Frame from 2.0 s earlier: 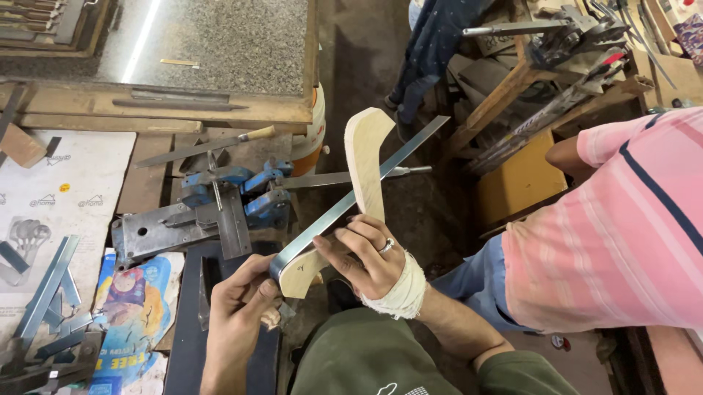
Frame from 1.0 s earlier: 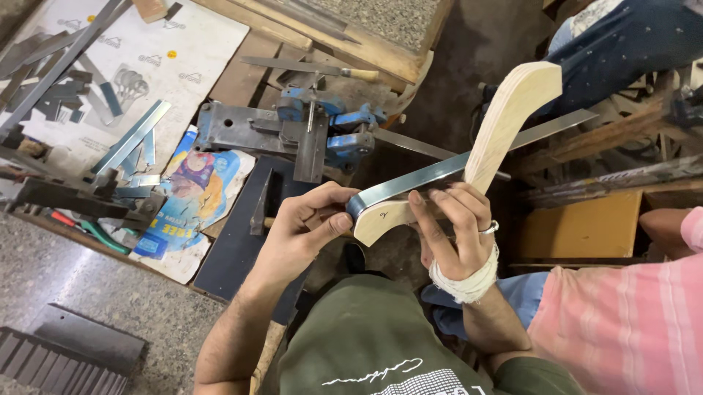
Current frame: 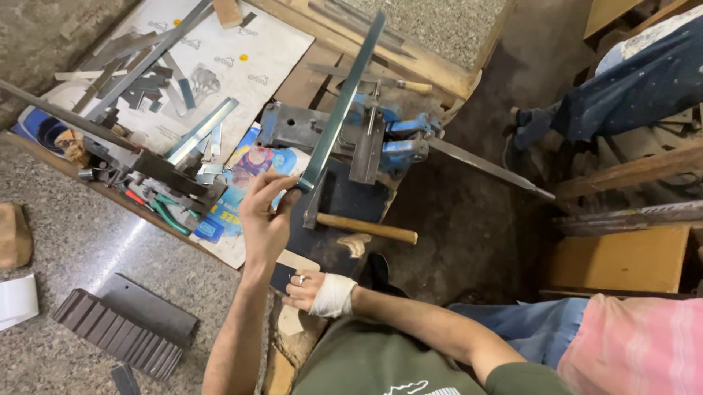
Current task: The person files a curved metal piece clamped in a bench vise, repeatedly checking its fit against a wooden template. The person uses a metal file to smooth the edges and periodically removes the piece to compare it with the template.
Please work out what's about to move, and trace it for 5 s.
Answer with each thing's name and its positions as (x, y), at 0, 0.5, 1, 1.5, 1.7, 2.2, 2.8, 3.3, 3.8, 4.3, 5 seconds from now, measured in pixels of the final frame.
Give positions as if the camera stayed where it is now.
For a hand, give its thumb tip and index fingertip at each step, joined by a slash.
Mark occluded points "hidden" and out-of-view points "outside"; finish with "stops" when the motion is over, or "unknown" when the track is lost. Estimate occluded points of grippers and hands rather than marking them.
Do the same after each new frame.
bent blue steel strip: (342, 106) (323, 71) (320, 68) (321, 81) (318, 80) (323, 84) (319, 91) (341, 56) (302, 135) (316, 174) (399, 179)
curved plywood template: (305, 274) (254, 252) (254, 252) (254, 252) (254, 252) (254, 252) (254, 252) (254, 252) (305, 272) (388, 178) (439, 181)
long steel lever handle of the bender: (491, 168) (491, 168) (480, 180) (487, 187) (483, 184) (480, 176) (486, 183) (523, 199) stops
left hand: (295, 190)/(294, 177) (290, 160)/(291, 149) (293, 139)/(296, 129) (295, 148)/(300, 132) (297, 148)/(301, 131) (300, 152)/(304, 129) (300, 143)/(304, 128) (290, 155)/(288, 145) (241, 241)/(245, 223) (256, 283)/(270, 256) (337, 302)/(334, 272)
right hand: (302, 300)/(285, 295) (446, 198)/(448, 182) (513, 205)/(525, 203) (533, 206)/(540, 198) (522, 204)/(532, 200) (521, 198)/(533, 195) (524, 207)/(536, 203) (395, 211)/(386, 197) (311, 287)/(297, 280) (353, 239)/(345, 214) (400, 236)/(394, 228)

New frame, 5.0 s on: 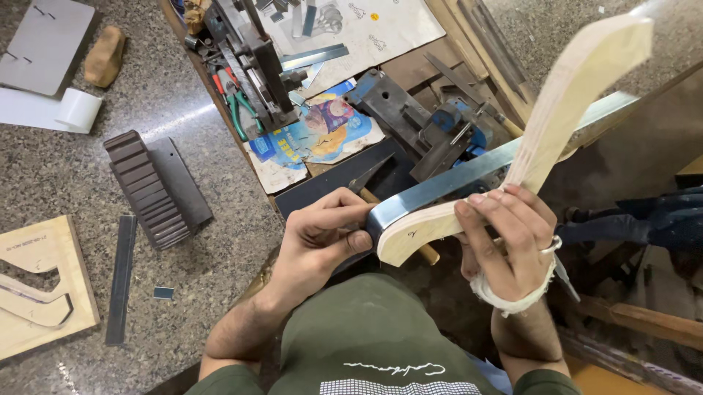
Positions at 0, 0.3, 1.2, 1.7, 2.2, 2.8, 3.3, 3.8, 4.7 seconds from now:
bent blue steel strip: (489, 162) (496, 163) (510, 164) (539, 172) (506, 171) (370, 111) (411, 102) (419, 121) (465, 126)
curved plywood template: (522, 184) (524, 178) (545, 173) (554, 185) (528, 185) (398, 215) (317, 213) (287, 188) (287, 188)
left hand: (369, 239)/(380, 213) (384, 235)/(394, 203) (407, 209)/(420, 179) (403, 206)/(418, 179) (383, 200)/(397, 179) (321, 180)/(324, 162) (334, 170)/(337, 157) (351, 189)/(355, 173) (386, 198)/(391, 184)
right hand: (454, 215)/(458, 202) (454, 211)/(468, 196) (475, 201)/(496, 179) (479, 210)/(498, 191) (462, 208)/(478, 190) (367, 229)/(366, 218) (301, 238)/(292, 227) (367, 215)/(369, 197) (409, 226)/(452, 202)

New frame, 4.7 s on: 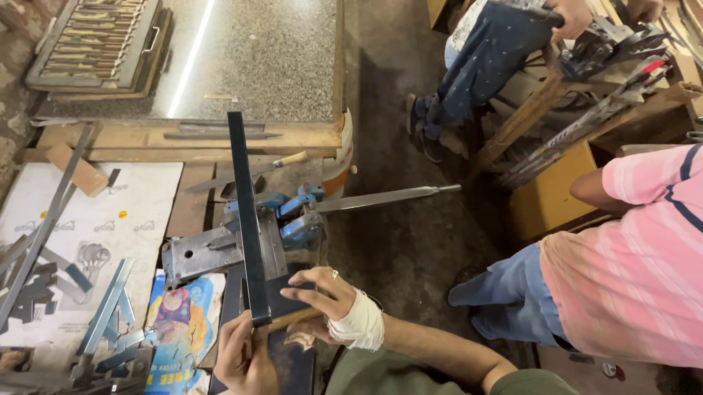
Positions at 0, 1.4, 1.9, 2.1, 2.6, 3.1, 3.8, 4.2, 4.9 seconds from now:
bent blue steel strip: (247, 216) (272, 215) (274, 216) (272, 220) (263, 217) (284, 214) (303, 217) (303, 213) (242, 229)
left hand: (267, 322)/(254, 314) (284, 322)/(277, 312) (286, 324)/(277, 314) (284, 324)/(273, 315) (279, 323)/(269, 314) (292, 324)/(283, 314) (300, 325)/(296, 314) (306, 326)/(299, 314) (262, 332)/(252, 321)
right hand: (291, 335)/(287, 290) (291, 327)/(288, 308) (310, 298)/(306, 277) (318, 292)/(316, 270) (324, 286)/(330, 252) (309, 305)/(303, 282) (309, 294)/(307, 293) (309, 297)/(308, 295) (346, 254)/(342, 246)

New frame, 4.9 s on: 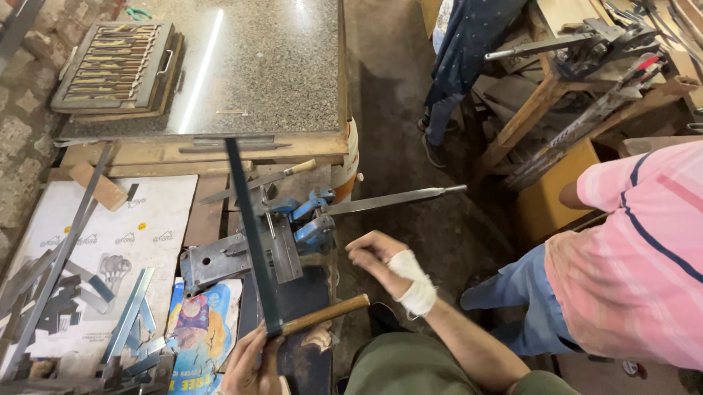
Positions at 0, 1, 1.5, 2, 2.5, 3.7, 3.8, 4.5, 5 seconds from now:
bent blue steel strip: (253, 238) (172, 222) (191, 198) (210, 175) (230, 151) (256, 150) (248, 159) (227, 179) (225, 165)
left hand: (276, 339)/(266, 328) (232, 298)/(222, 294) unknown
right hand: (356, 256)/(351, 249) (442, 159)/(496, 122) (466, 119)/(539, 83) (471, 131)/(542, 101) (431, 148)/(496, 106) (418, 171)/(477, 124) (420, 171)/(476, 126) (430, 196)/(474, 158) (464, 159)/(523, 121)

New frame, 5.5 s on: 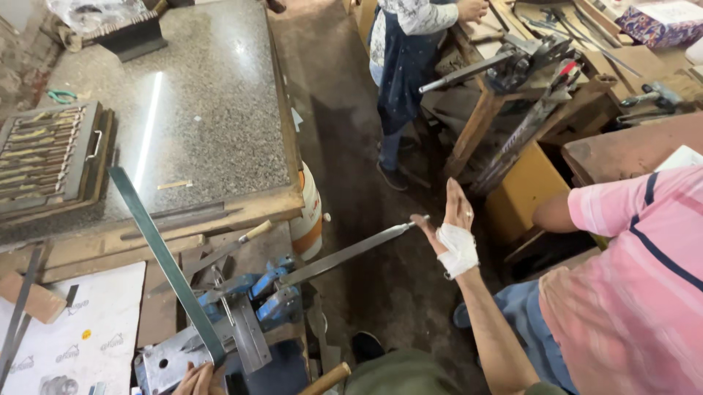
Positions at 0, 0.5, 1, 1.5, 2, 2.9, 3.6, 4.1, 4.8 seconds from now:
bent blue steel strip: (167, 263) (164, 277) (166, 286) (162, 286) (164, 282) (144, 307) (114, 354) (124, 337) (161, 327)
long steel lever handle of the bender: (351, 251) (351, 251) (351, 251) (351, 251) (351, 251) (351, 251) (333, 284) (363, 262) (367, 267)
left hand: (216, 360)/(210, 352) (217, 367)/(207, 361) (217, 376)/(206, 368) (219, 380)/(208, 371) (213, 386)/(208, 371) outside outside outside outside/(179, 388)
right hand: (414, 218)/(454, 181) (416, 229)/(452, 196) (426, 227)/(461, 196) (417, 228)/(450, 195) (413, 235)/(445, 203) (395, 257)/(410, 220) (396, 267)/(404, 254) (429, 237)/(430, 220) (417, 247)/(425, 233)

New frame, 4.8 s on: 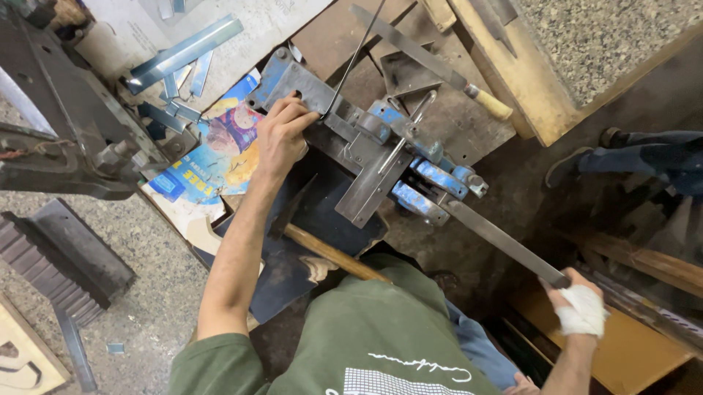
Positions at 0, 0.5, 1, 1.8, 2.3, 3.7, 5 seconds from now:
bent blue steel strip: (360, 46) (356, 59) (359, 60) (362, 3) (303, 133) (270, 290) (349, 349)
curved plywood template: (203, 235) (203, 235) (203, 235) (203, 235) (203, 235) (290, 380) outside
long steel lever handle of the bender: (513, 248) (513, 247) (518, 242) (503, 251) (536, 282) stops
left hand: (302, 127)/(315, 113) (303, 129)/(317, 112) (302, 132)/(320, 115) (289, 129)/(300, 118) (230, 205)/(237, 205) (171, 371)/(202, 339) outside/(253, 389)
right hand: (541, 277)/(560, 280) (543, 278)/(563, 278) (545, 277)/(568, 272) (521, 281)/(544, 273) (289, 280)/(274, 264) (265, 354)/(227, 375) outside

